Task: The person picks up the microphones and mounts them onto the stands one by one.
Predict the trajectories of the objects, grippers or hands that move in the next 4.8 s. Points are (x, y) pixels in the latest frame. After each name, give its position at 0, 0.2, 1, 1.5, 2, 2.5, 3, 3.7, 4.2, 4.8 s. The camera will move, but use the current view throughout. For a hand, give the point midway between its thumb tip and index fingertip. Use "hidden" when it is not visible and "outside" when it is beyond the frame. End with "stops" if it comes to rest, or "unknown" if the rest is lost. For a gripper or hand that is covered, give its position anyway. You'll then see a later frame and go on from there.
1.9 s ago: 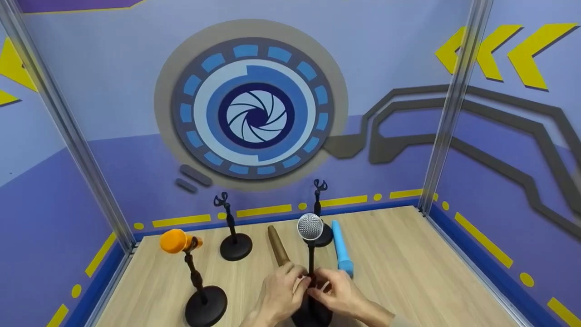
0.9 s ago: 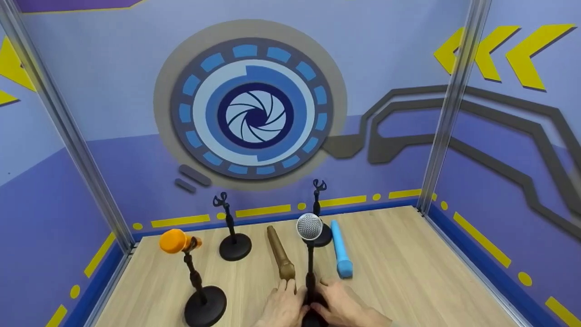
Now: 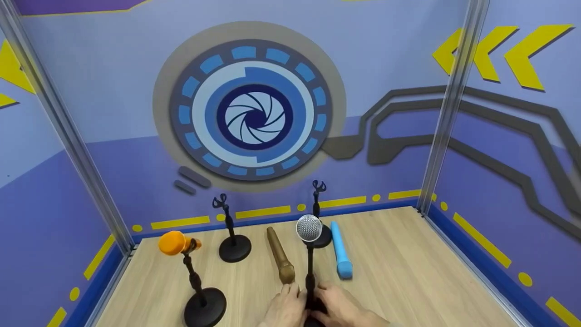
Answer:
black stand with silver-headed microphone: (310, 260) (310, 260) (310, 260) (315, 261) (326, 262) (342, 261) (359, 260) (387, 250) (392, 246) (397, 238)
left hand: (310, 302) (311, 302) (310, 302) (315, 303) (325, 307) (339, 313) (354, 310) (377, 301) (384, 293) (389, 289)
right hand: (311, 308) (311, 307) (312, 309) (316, 308) (322, 313) (337, 313) (352, 311) (379, 302) (386, 296) (392, 289)

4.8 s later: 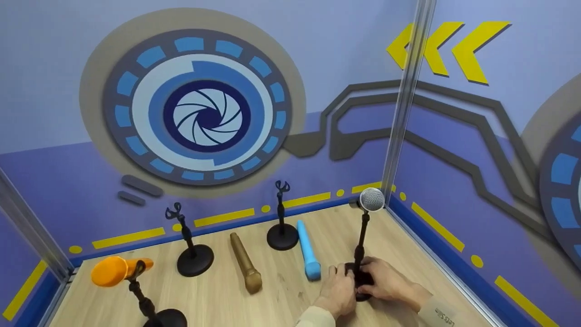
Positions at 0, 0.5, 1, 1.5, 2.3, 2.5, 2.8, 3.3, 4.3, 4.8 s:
left hand: (356, 284) (355, 289) (344, 291) (311, 289) (240, 267) (225, 263) (201, 252) (192, 241) stops
right hand: (360, 284) (362, 284) (354, 291) (321, 282) (283, 269) (275, 263) (265, 260) (251, 265) (244, 276) (247, 270)

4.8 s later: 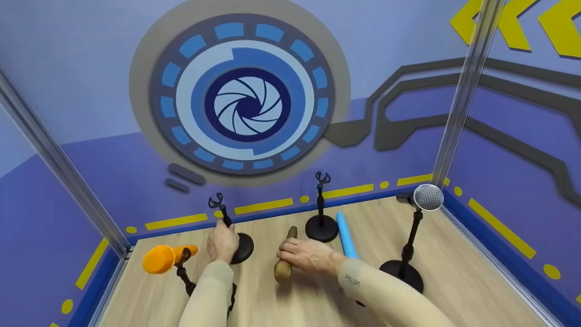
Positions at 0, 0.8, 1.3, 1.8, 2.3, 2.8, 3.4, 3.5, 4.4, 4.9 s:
gold-brown microphone: (285, 258) (295, 257) (297, 253) (303, 250) (306, 246) (309, 241) (304, 247) (304, 251) (299, 258) (302, 264)
black microphone stand: (229, 224) (239, 235) (250, 246) (265, 261) (279, 277) (294, 291) (305, 297) stops
left hand: (232, 227) (244, 238) (256, 248) (271, 265) (287, 282) (302, 300) (311, 307) stops
right hand: (286, 261) (297, 258) (299, 255) (303, 256) (304, 254) (305, 255) (300, 258) (298, 259) (292, 268) (294, 268)

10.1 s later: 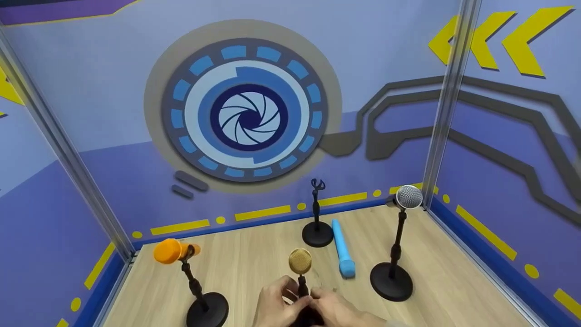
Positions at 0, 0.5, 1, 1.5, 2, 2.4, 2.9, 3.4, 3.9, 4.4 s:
gold-brown microphone: (300, 261) (300, 261) (300, 261) (300, 261) (300, 260) (299, 254) (297, 249) stops
left hand: (308, 297) (307, 289) (306, 286) (311, 285) (312, 284) (311, 280) stops
right hand: (308, 319) (308, 318) (308, 310) (304, 296) stops

